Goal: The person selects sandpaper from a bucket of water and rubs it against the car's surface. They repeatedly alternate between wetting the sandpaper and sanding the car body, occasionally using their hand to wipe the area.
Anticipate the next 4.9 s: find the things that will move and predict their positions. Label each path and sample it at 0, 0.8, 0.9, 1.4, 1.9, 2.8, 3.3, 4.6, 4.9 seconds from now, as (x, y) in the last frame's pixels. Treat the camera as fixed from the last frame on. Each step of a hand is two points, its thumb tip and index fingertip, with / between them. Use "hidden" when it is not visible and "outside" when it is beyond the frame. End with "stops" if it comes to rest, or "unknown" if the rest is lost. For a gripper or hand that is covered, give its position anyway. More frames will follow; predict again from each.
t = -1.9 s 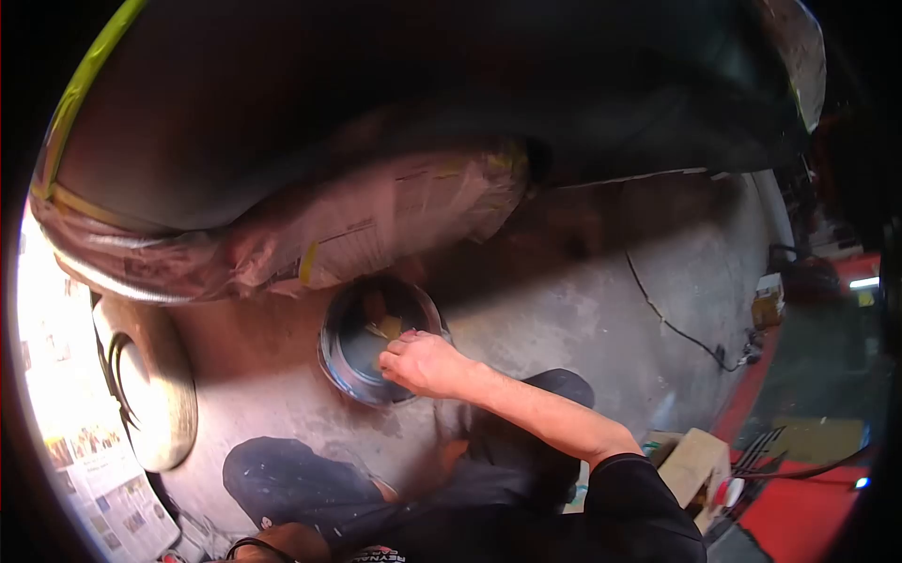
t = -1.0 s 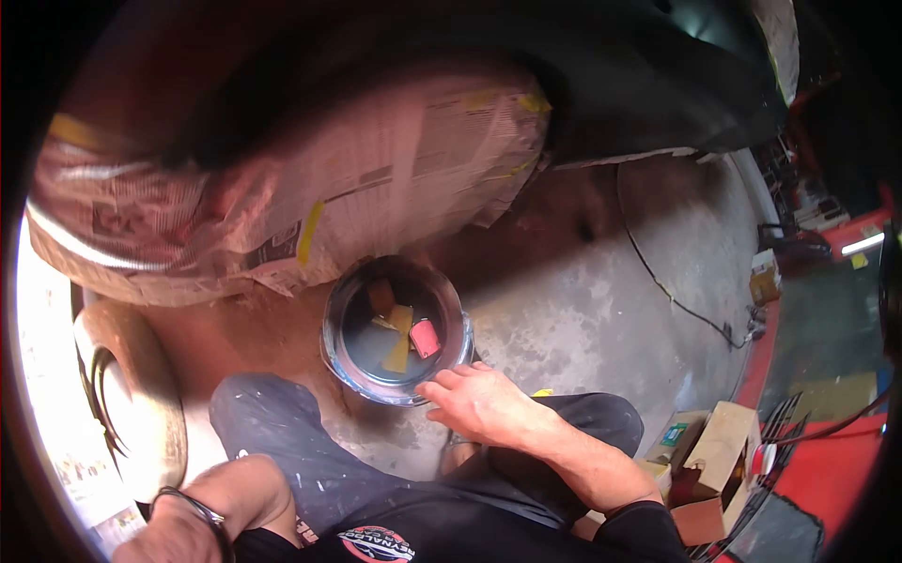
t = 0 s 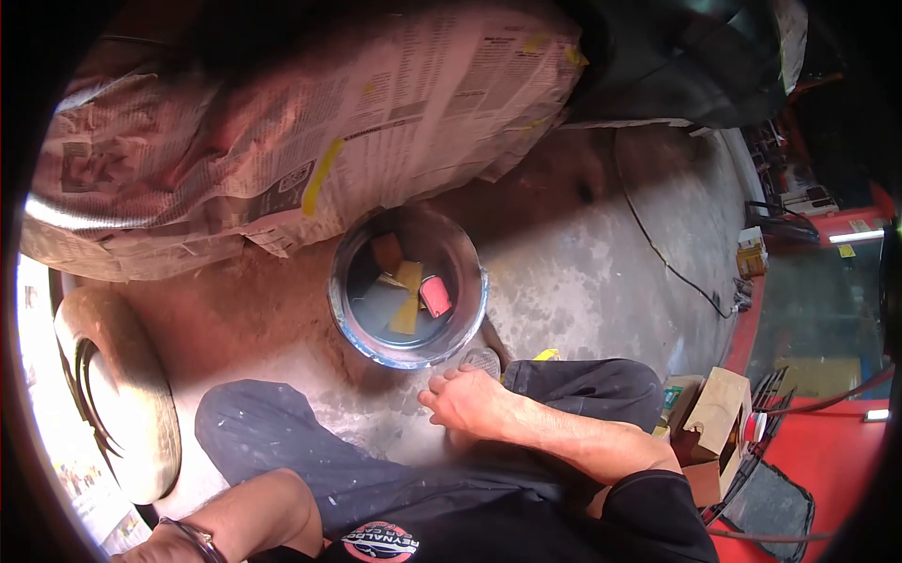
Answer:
right hand: (438, 422)/(434, 400) (431, 411)/(425, 389) (431, 407)/(426, 386) (423, 356)/(422, 334) (412, 371)/(411, 337) (492, 260)/(507, 233) (477, 278)/(482, 257) (463, 275)/(461, 238) (463, 296)/(457, 257)

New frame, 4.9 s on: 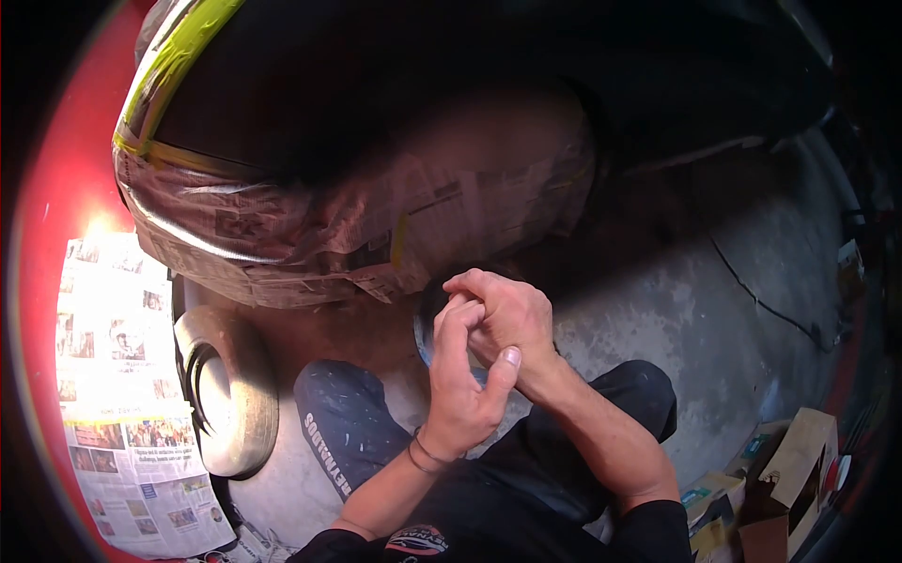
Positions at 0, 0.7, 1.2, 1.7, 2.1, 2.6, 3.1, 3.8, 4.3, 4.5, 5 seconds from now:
left hand: (507, 356)/(480, 304) (520, 336)/(497, 296) (489, 291)/(462, 328) (408, 426)/(402, 407) (363, 483)/(355, 472) (338, 483)/(335, 462) (292, 498)/(294, 469) (328, 470)/(334, 441) (365, 479)/(380, 451) (382, 492)/(402, 467) (338, 402)/(342, 399)
right hand: (463, 311)/(456, 285) (489, 296)/(494, 282) (474, 328)/(482, 310) (474, 369)/(481, 363) (451, 411)/(454, 401) (464, 469)/(443, 475) (437, 428)/(424, 410) (446, 434)/(432, 415) (444, 421)/(424, 401) (455, 409)/(438, 389) (464, 318)/(459, 308)

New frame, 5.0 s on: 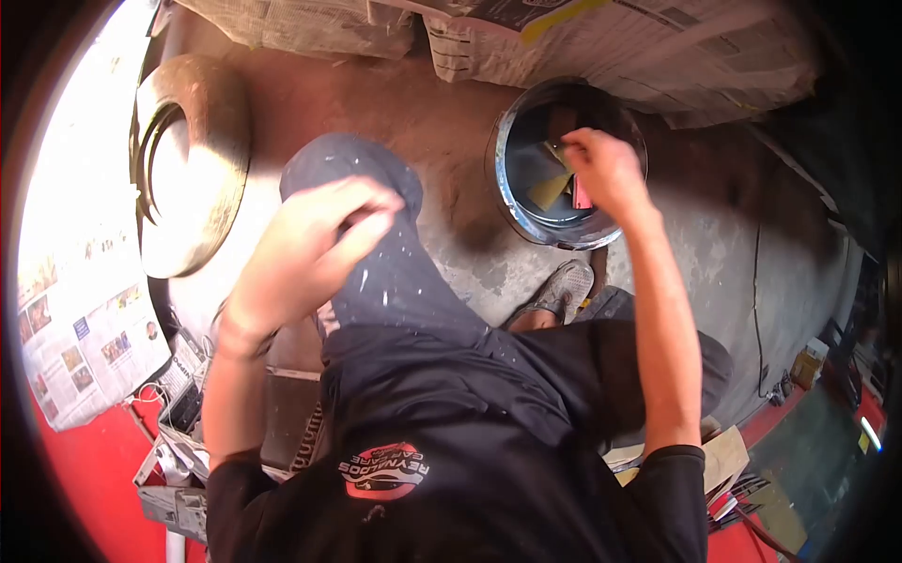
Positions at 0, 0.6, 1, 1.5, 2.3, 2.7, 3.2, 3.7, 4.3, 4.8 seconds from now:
folded gray and yellow sandpaper sheets: (558, 153) (556, 148) (580, 149) (554, 122) (533, 108) (533, 122) (552, 118) (547, 132) (526, 76) (535, 88)
folded olive-yellow sandpaper strip: (548, 190) (548, 190) (548, 190) (548, 190) (531, 185) (522, 182) (571, 161) (580, 140) (513, 149) (506, 153)
left hand: (382, 219)/(386, 211) (507, 147)/(503, 102) (477, 150)/(471, 104) (536, 114)/(528, 111) (526, 105)/(541, 82) (523, 116)/(539, 115) (558, 171)/(564, 120) (550, 127)/(549, 135) (497, 54)/(485, 62) (510, 57)/(497, 71)
right hand: (574, 153)/(571, 137) (558, 143)/(548, 151) (598, 143)/(586, 142) (586, 116)/(567, 107) (547, 177)/(559, 157) (558, 191)/(560, 166) (606, 154)/(594, 146) (573, 143)/(589, 129) (525, 187)/(548, 170) (545, 168)/(540, 165)

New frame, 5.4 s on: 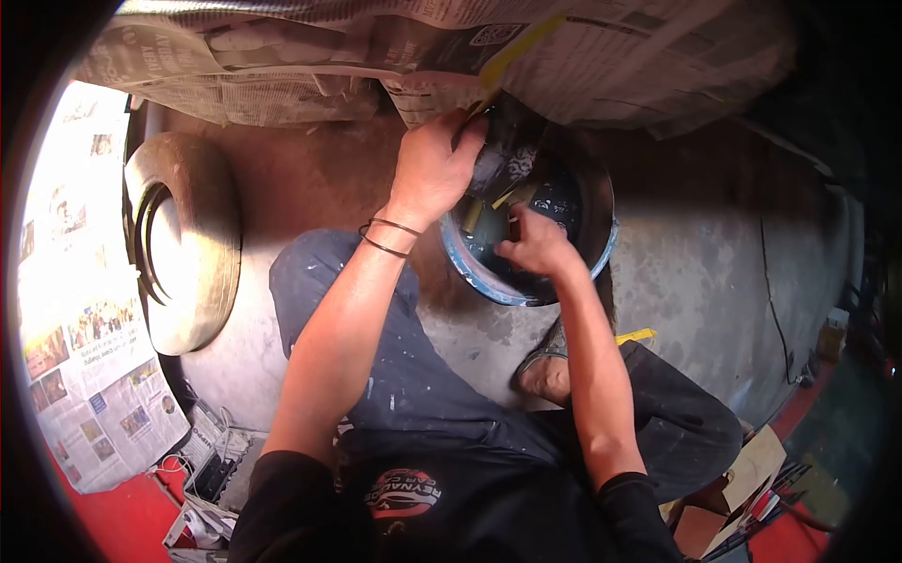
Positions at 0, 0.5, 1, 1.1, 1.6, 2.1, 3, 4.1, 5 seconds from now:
folded gray and yellow sandpaper sheets: (505, 144) (505, 185) (508, 177) (499, 170) (484, 143) (481, 132) (469, 123) (510, 180) (490, 149)
dark gray sandpaper sheet: hidden hidden hidden hidden (555, 209) (592, 214) (535, 192) (528, 206) hidden
left hand: (486, 125)/(475, 125) (494, 194)/(490, 178) (489, 161)/(466, 184) (473, 152)/(452, 179) (456, 130)/(437, 149) (457, 126)/(442, 133) (445, 127)/(432, 135) (494, 218)/(509, 198) (484, 158)/(479, 133)
right hand: (502, 236)/(511, 220) (574, 186)/(565, 213) (557, 202)/(569, 193) (537, 215)/(548, 202) (536, 229)/(551, 210) (570, 224)/(570, 207) (543, 194)/(548, 184) (530, 197)/(534, 201) unknown

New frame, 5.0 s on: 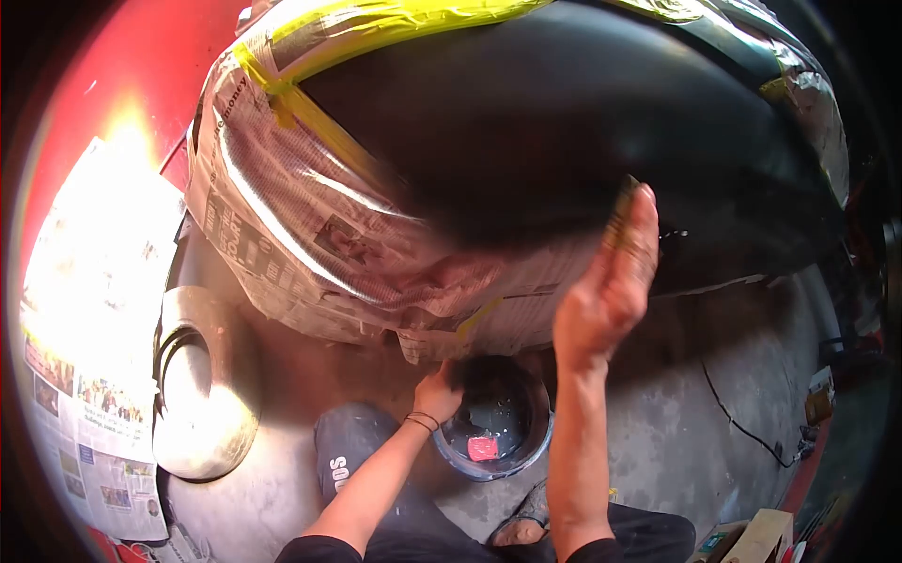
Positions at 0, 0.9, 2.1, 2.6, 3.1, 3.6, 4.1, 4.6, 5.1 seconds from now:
pink and blue sanding block: (483, 448) (483, 448) (483, 448) (483, 448) (483, 448) (483, 448) (483, 448) (483, 448) (454, 433)
dark gray sandpaper sheet: (623, 208) (636, 147) (460, 178) (578, 201) (498, 198) (589, 213) (475, 362) hidden hidden
left hand: (459, 382)/(455, 366) (458, 384)/(452, 364) (458, 386)/(450, 362) (458, 385)/(452, 363) (458, 386)/(451, 361) (458, 383)/(451, 363) (455, 347)/(480, 355) (483, 371)/(483, 360) (468, 389)/(460, 380)
right hand: (600, 244)/(623, 193) (599, 170)/(610, 127) (435, 207)/(402, 176) (531, 227)/(519, 192) (489, 236)/(447, 220) (568, 240)/(561, 208) (473, 384)/(468, 367) (497, 428)/(508, 427) (456, 447)/(467, 424)

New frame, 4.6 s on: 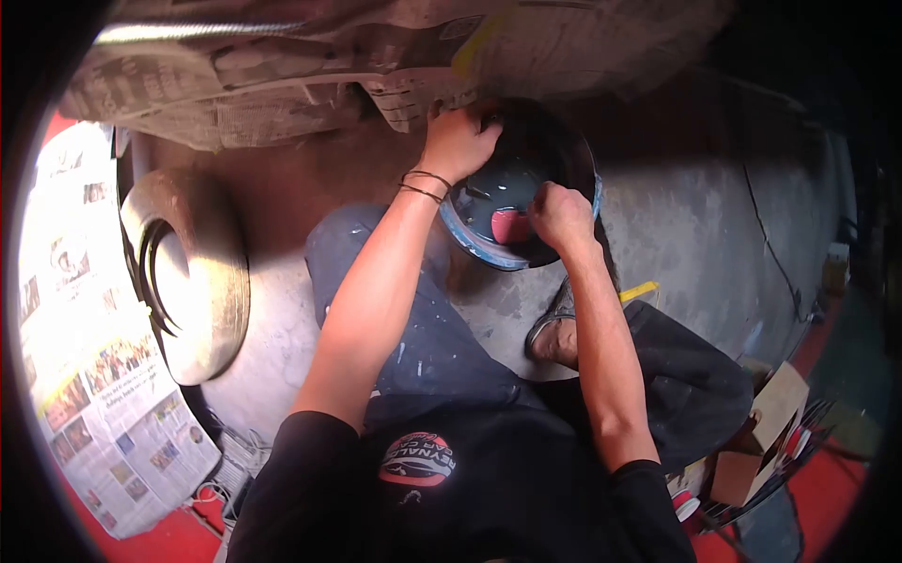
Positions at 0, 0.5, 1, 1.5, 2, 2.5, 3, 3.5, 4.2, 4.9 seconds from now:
pink and blue sanding block: (510, 225) (467, 211) (418, 197) (516, 108) (544, 160) (522, 158) (506, 134) hidden outside hidden
dark gray sandpaper sheet: hidden hidden hidden (427, 149) (481, 147) (494, 156) (498, 152) hidden outside hidden
left hand: (501, 119)/(498, 105) (481, 149)/(469, 139) (418, 175)/(410, 169) (418, 142)/(432, 144) (476, 160)/(490, 126) (502, 168)/(525, 133) (488, 133)/(500, 117) (451, 129)/(440, 91) (449, 135)/(436, 85) (453, 134)/(438, 80)
right hand: (527, 200)/(540, 197) (475, 230)/(486, 197) (445, 221)/(435, 183) (524, 103)/(509, 88) (579, 152)/(558, 119) (501, 184)/(541, 150) (503, 165)/(512, 141) unknown

